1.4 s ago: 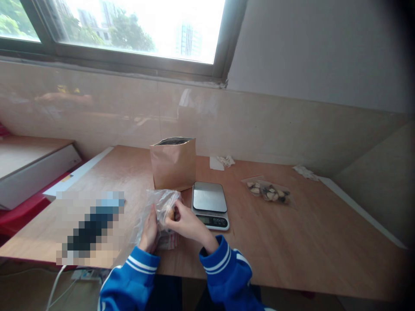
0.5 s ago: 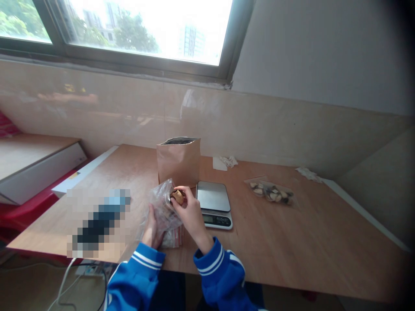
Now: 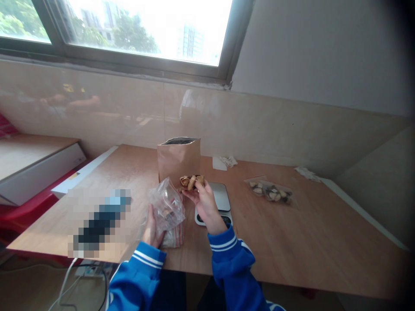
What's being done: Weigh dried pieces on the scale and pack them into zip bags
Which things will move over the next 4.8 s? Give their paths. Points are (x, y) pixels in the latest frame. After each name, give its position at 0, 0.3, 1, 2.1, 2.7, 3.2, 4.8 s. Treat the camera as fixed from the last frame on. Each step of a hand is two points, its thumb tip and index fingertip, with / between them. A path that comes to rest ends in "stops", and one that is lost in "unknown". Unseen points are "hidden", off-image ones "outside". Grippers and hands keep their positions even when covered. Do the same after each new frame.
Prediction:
handful of dried pieces: (192, 182) (198, 183) (210, 164) (183, 142) hidden hidden hidden
right hand: (193, 180)/(196, 178) (202, 181)/(200, 177) (211, 161)/(213, 157) (185, 144)/(181, 136) (177, 147)/(177, 143) (179, 193)/(171, 202) (187, 145)/(182, 136)

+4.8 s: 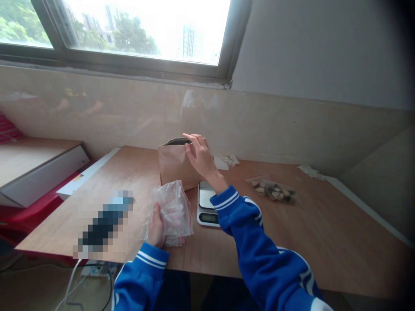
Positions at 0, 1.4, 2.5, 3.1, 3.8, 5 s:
clear zip bag with red seal: (174, 208) (180, 207) (151, 217) stops
clear zip bag with red seal: (281, 193) (281, 193) (280, 189) (273, 185) (200, 213) (200, 219)
left hand: (159, 202)/(171, 199) (159, 202)/(167, 195) (162, 217)/(154, 198) (178, 213)/(179, 198) (202, 220)/(201, 224) (176, 204)/(193, 200)
right hand: (188, 145)/(182, 137) (193, 213)/(196, 209) (267, 191)/(274, 184) (281, 182)/(272, 182) (199, 215)/(201, 224) (220, 198)/(219, 212)

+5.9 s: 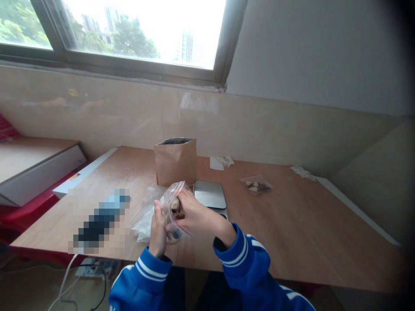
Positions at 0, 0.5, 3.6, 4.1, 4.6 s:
clear zip bag with red seal: (175, 210) (169, 199) hidden hidden (172, 210)
handful of dried pieces: hidden hidden (171, 219) (173, 217) (177, 193)
right hand: (168, 227)/(166, 203) (168, 209)/(167, 196) (170, 235)/(169, 219) (172, 229)/(168, 218) (171, 201)/(171, 183)

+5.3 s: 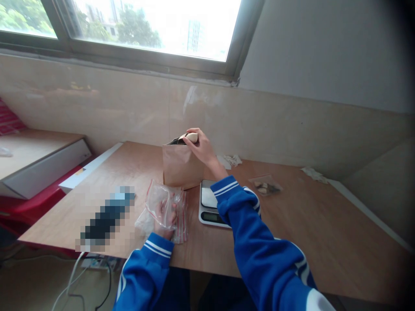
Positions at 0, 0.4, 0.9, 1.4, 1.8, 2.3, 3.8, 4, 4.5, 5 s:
clear zip bag with red seal: (162, 206) (163, 206) (170, 209) (185, 216) (221, 218) (240, 249) (213, 219) (207, 211) (184, 222) (184, 222)
left hand: (163, 200)/(172, 196) (163, 200)/(172, 196) (169, 198)/(176, 198) (175, 202)/(176, 199) (195, 208)/(197, 200) (202, 204)/(193, 208) (194, 211)/(189, 214) (184, 208)/(173, 199) (156, 208)/(145, 199) (168, 213)/(161, 197)
right hand: (184, 139)/(187, 135) (181, 142)/(186, 128) (184, 143)/(184, 141) (191, 187)/(190, 192) (227, 184)/(222, 193) (239, 200)/(234, 207) (207, 211)/(201, 208) (203, 213)/(196, 211) (255, 193)/(261, 184) (267, 192)/(271, 188)

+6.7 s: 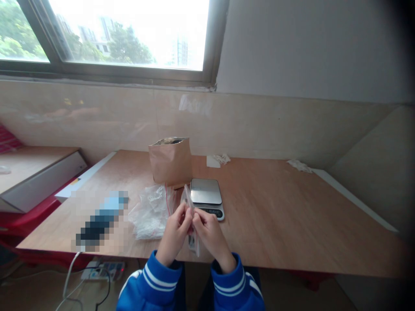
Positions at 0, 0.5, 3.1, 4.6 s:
clear zip bag with red seal: (191, 220) (201, 215) (161, 202) (161, 202)
handful of dried pieces: hidden (205, 210) hidden (165, 142)
left hand: (194, 209)/(191, 219) (171, 207)/(172, 222) (157, 203)/(157, 194) (153, 202)/(157, 194)
right hand: (192, 213)/(190, 226) (223, 204)/(226, 220) unknown

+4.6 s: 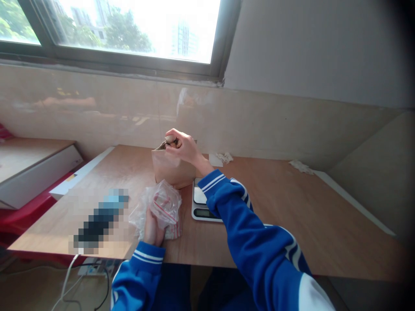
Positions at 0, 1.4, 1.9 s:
left hand: (155, 202)/(159, 194) (156, 202)/(160, 194) (164, 205)/(160, 196)
right hand: (168, 146)/(167, 139) (173, 140)/(171, 136) (180, 142)/(179, 138)

